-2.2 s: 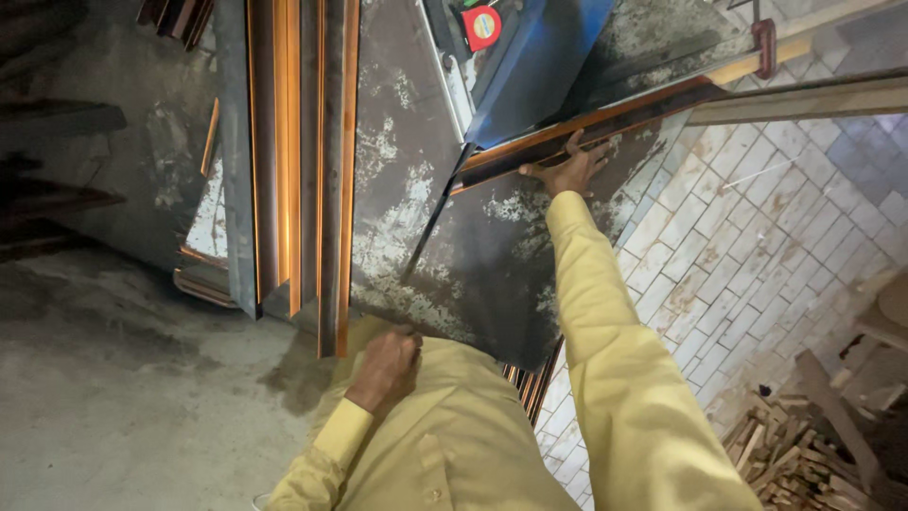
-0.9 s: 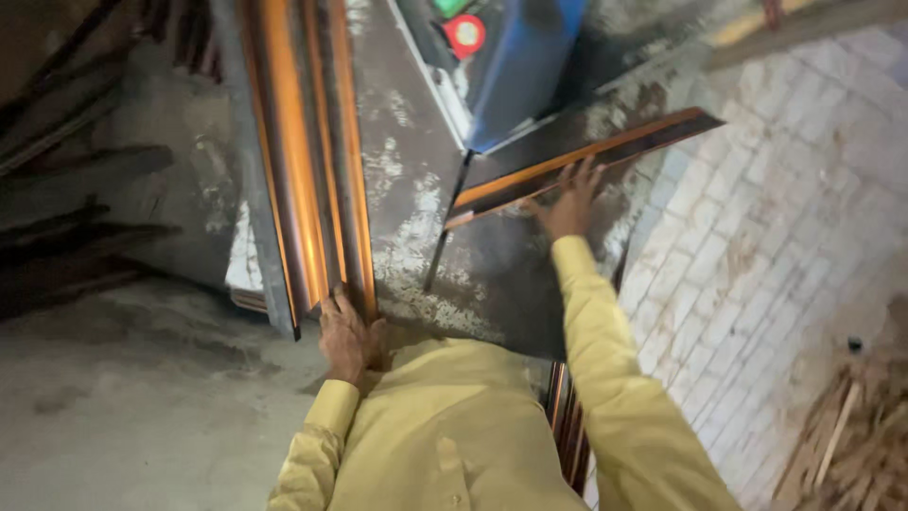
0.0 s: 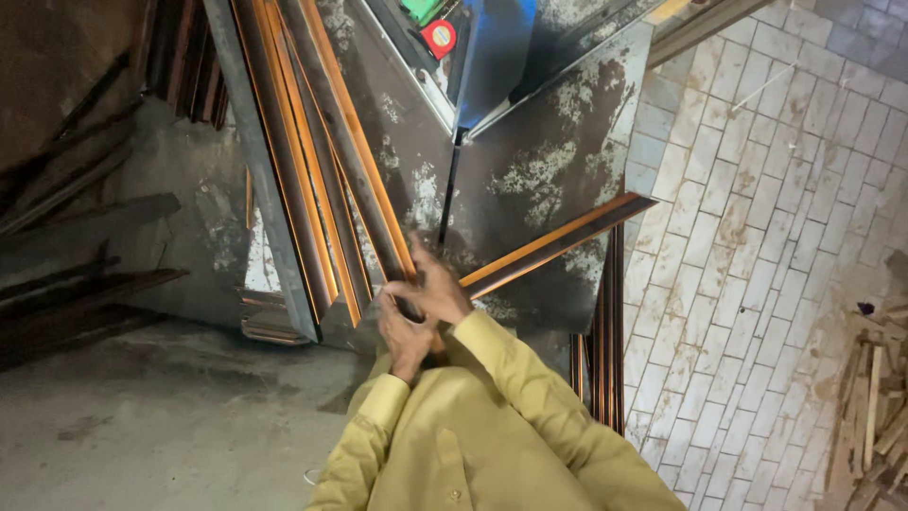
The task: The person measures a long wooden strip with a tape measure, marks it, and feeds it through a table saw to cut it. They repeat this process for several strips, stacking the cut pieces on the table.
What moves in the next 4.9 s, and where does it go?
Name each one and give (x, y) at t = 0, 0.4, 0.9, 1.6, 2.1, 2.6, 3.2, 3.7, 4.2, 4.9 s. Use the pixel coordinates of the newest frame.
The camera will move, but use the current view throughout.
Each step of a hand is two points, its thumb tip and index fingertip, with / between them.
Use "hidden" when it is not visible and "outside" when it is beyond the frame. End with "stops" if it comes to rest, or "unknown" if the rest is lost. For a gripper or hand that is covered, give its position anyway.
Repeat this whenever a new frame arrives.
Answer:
orange and dark brown moulding strip: (350, 128) (335, 136) (381, 139) (379, 133) (377, 105) (390, 92) (386, 75) (392, 63) (394, 73) (388, 62)
left hand: (434, 304)/(386, 276) (431, 280)/(390, 244) (436, 227)/(393, 196) (442, 231)/(406, 202) (435, 194)/(390, 155) (426, 150)/(392, 120) (428, 131)/(394, 93) (436, 121)/(406, 79) (427, 128)/(421, 126) (406, 132)/(404, 134)
right hand: (392, 285)/(415, 235) (435, 285)/(433, 248) outside outside outside/(826, 484) unknown

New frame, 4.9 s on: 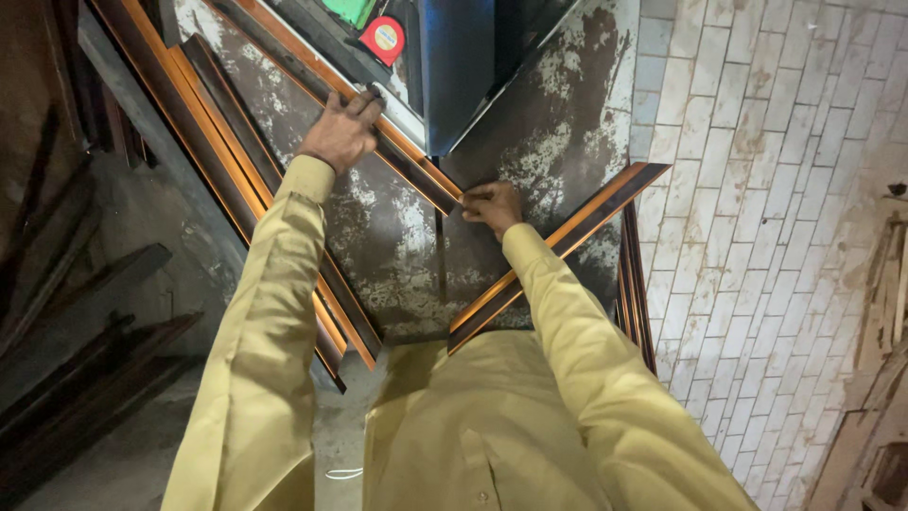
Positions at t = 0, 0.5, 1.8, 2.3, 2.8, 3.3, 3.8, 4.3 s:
orange and dark brown moulding strip: (326, 85) (314, 71) (177, 488) outside (513, 377) (528, 198) (515, 201) (509, 202)
left hand: (371, 144)/(370, 146) (369, 137)/(373, 136) (242, 503)/(230, 501) (271, 483)/(244, 490) (378, 495)/(352, 460) (427, 330)/(418, 314) (387, 323)/(384, 308) (394, 317)/(389, 301)
right hand: (456, 195)/(455, 191) (454, 191)/(454, 186) (382, 328)/(380, 313) outside (675, 261)/(636, 248) (518, 178)/(554, 136) (512, 177)/(541, 133) (510, 178)/(541, 126)

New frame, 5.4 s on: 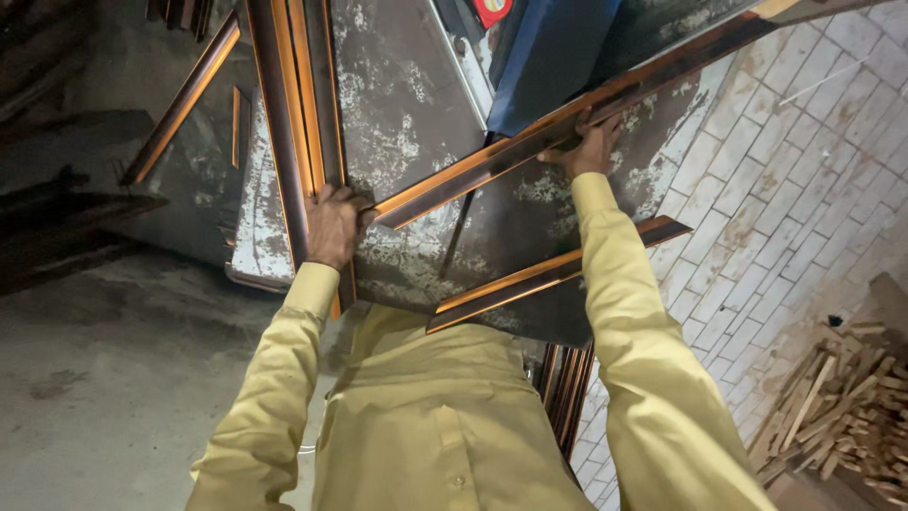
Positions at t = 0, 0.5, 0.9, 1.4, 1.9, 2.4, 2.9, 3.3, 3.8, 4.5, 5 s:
orange and dark brown moulding strip: (567, 124) (570, 116) (582, 99) (584, 94) (633, 63) (612, 113) (589, 149) (559, 192) (546, 203) (523, 229) (509, 248)
short orange and brown moulding offcut: hidden hidden hidden hidden (439, 183) (416, 191) (430, 183) (419, 190) (419, 190) (424, 187) (450, 189)
left hand: (380, 205)/(377, 194) (380, 207)/(379, 184) (392, 201)/(388, 176) (383, 197)/(389, 170) (380, 211)/(383, 183) (378, 233)/(369, 217) (418, 230)/(407, 185) (441, 248)/(444, 218) (430, 261)/(418, 229) (388, 230)/(385, 201) (407, 200)/(418, 167)
right hand: (531, 157)/(582, 100) (530, 142)/(585, 101) (539, 137)/(593, 88) (545, 126)/(592, 94) (548, 122)/(602, 72) (527, 166)/(584, 104) (542, 183)/(536, 146) (532, 216)/(534, 183) (519, 229)/(516, 194) (474, 272)/(478, 230) (501, 174)/(517, 131)

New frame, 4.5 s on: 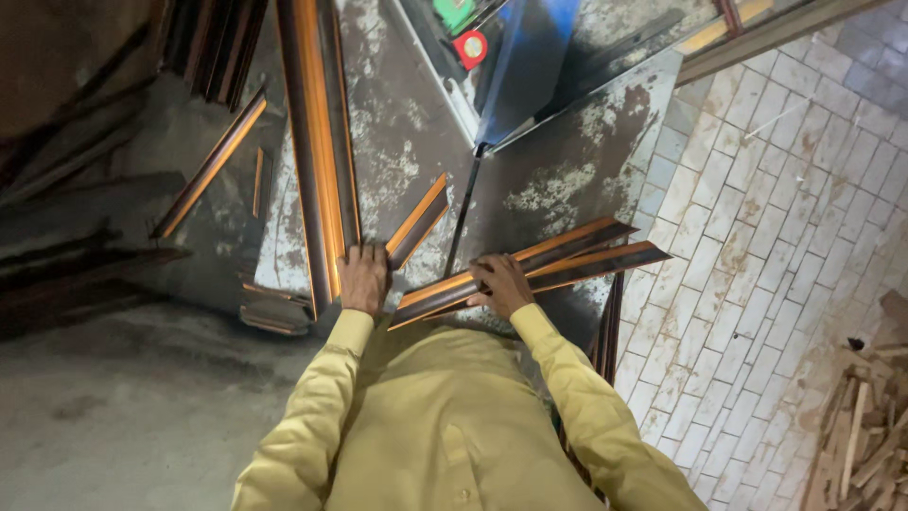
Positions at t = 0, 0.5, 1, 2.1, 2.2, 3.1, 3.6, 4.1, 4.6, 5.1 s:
orange and dark brown moulding strip: (514, 270) (501, 288) stops
orange and dark brown moulding strip: (308, 149) (308, 149) (308, 149) (308, 149) (308, 149) (308, 149) (308, 149) (308, 149) (274, 194) (254, 223)
short orange and brown moulding offcut: (417, 224) (440, 225) (471, 194) (438, 170) (427, 171) (397, 372) outside hidden hidden hidden
small orange and brown moulding offcut: hidden hidden hidden (504, 183) (509, 191) (408, 395) hidden hidden hidden hidden
left hand: (386, 262)/(383, 237) (402, 233)/(411, 205) (430, 166)/(431, 151) (414, 153)/(413, 148) (398, 171)/(399, 171) (393, 376)/(390, 349) outside (333, 275)/(280, 255) (343, 319)/(291, 309) (311, 314)/(321, 307)
right hand: (466, 300)/(467, 262) (484, 211)/(495, 175) (515, 199)/(524, 185) (517, 182)/(524, 174) (523, 191)/(533, 184) (402, 386)/(406, 369) (435, 322)/(440, 302) (472, 325)/(478, 309) (405, 338)/(412, 314) (401, 336)/(403, 316)

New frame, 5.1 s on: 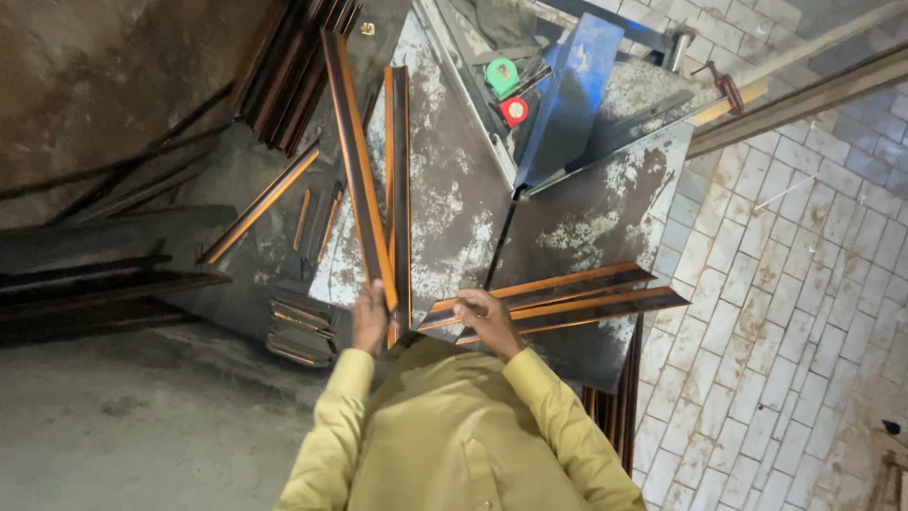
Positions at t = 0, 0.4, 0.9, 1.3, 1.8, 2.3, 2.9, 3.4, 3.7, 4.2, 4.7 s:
orange and dark brown moulding strip: (359, 170) (440, 136) (555, 287) (552, 223) (568, 209) (583, 205) (575, 202) (578, 197) (578, 194) (589, 247) (554, 355)
short orange and brown moulding offcut: hidden hidden hidden hidden hidden hidden hidden hidden (474, 239) (401, 310) (390, 334)
left hand: (378, 278)/(383, 278) (478, 329)/(462, 304) (408, 269)/(420, 238) (471, 275)/(461, 247) (473, 260)/(468, 231) (477, 260)/(473, 232) (458, 242)/(453, 231) (463, 243)/(461, 230) (447, 245)/(447, 229) (374, 331)/(365, 322) (363, 356)/(354, 348)
right hand: (455, 307)/(455, 293) (450, 278)/(485, 229) (628, 295)/(629, 272) (612, 189)/(641, 167) (618, 166)/(645, 148) (600, 185)/(639, 153) (556, 217)/(590, 181) (560, 211)/(594, 176) (561, 208)/(596, 170) (562, 272)/(573, 233) (544, 365)/(537, 337)

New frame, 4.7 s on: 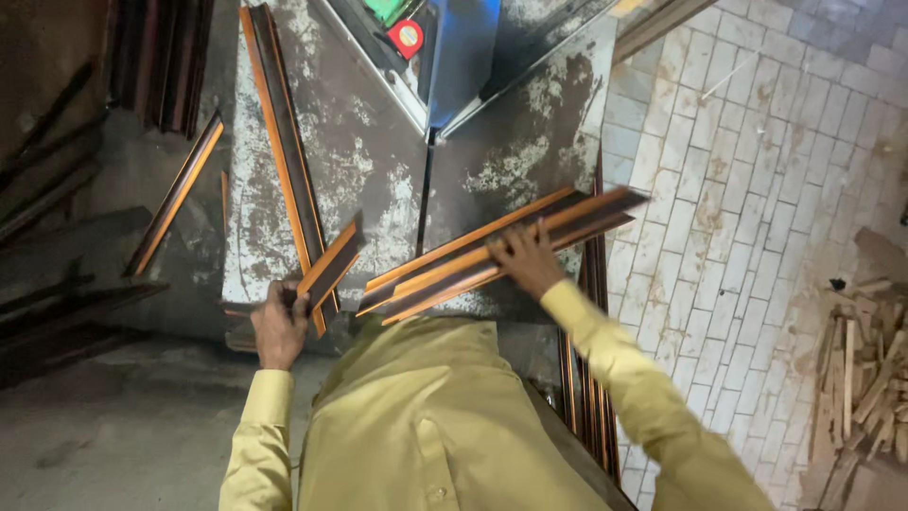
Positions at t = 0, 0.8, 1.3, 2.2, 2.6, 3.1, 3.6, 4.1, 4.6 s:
orange and dark brown moulding strip: (289, 168) (289, 168) (295, 176) (350, 218) (348, 91) (340, 75) (349, 78) (355, 93) (361, 97)
short orange and brown moulding offcut: (329, 265) outside hidden hidden hidden hidden hidden hidden hidden
left hand: (304, 293)/(292, 287) outside (342, 231)/(282, 196) (294, 226)/(314, 188) (373, 146)/(325, 84) (387, 123)/(355, 64) (377, 133)/(377, 123) (388, 144)/(382, 149) (386, 142)/(385, 149)
right hand: (504, 267)/(491, 239) (465, 292)/(467, 261) (477, 277)/(491, 249) (518, 210)/(526, 193) (440, 209)/(447, 202) (437, 190)/(437, 181) (435, 190)/(438, 185) (442, 190)/(440, 187) (446, 186)/(443, 183)

